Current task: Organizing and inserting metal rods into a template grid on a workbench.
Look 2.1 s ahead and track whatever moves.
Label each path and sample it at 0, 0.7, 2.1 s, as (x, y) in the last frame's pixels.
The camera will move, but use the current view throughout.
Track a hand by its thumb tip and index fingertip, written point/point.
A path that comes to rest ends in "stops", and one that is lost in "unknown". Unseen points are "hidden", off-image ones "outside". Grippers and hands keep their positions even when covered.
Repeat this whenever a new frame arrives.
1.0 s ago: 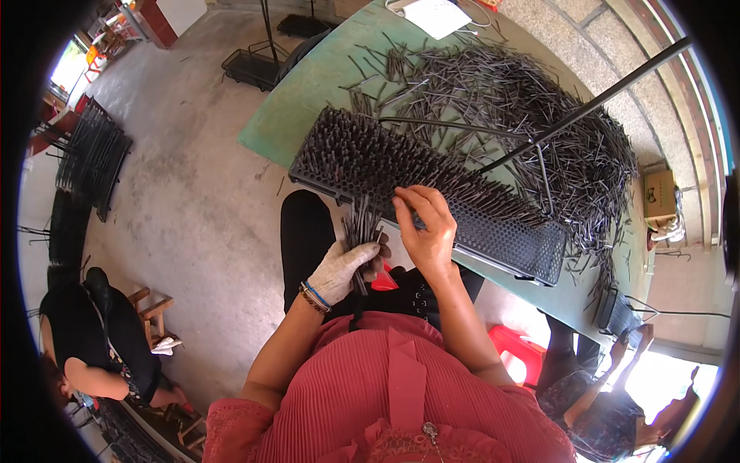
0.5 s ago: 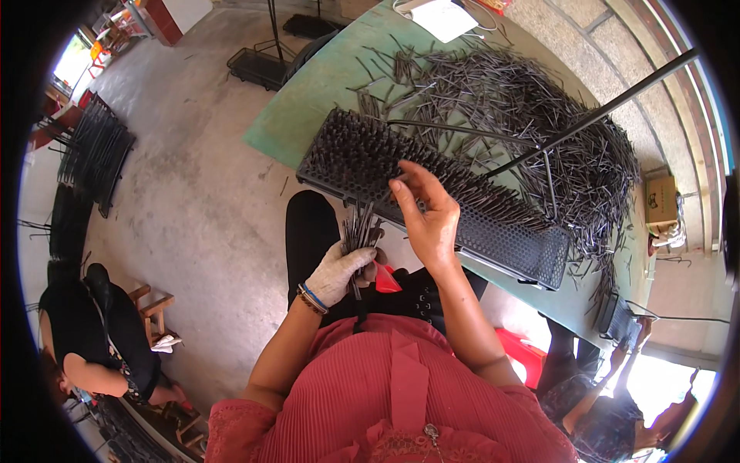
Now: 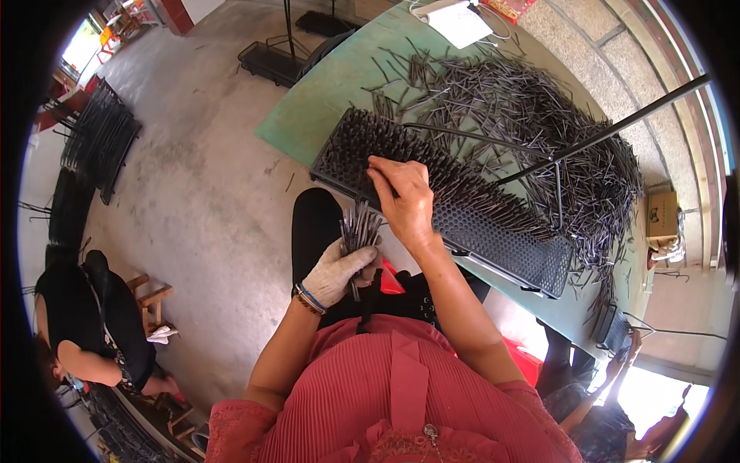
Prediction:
left hand: (372, 251)/(375, 248) (386, 235)/(380, 217) (366, 240)/(376, 240)
right hand: (373, 174)/(373, 162) (397, 215)/(367, 210) (377, 181)/(379, 171)

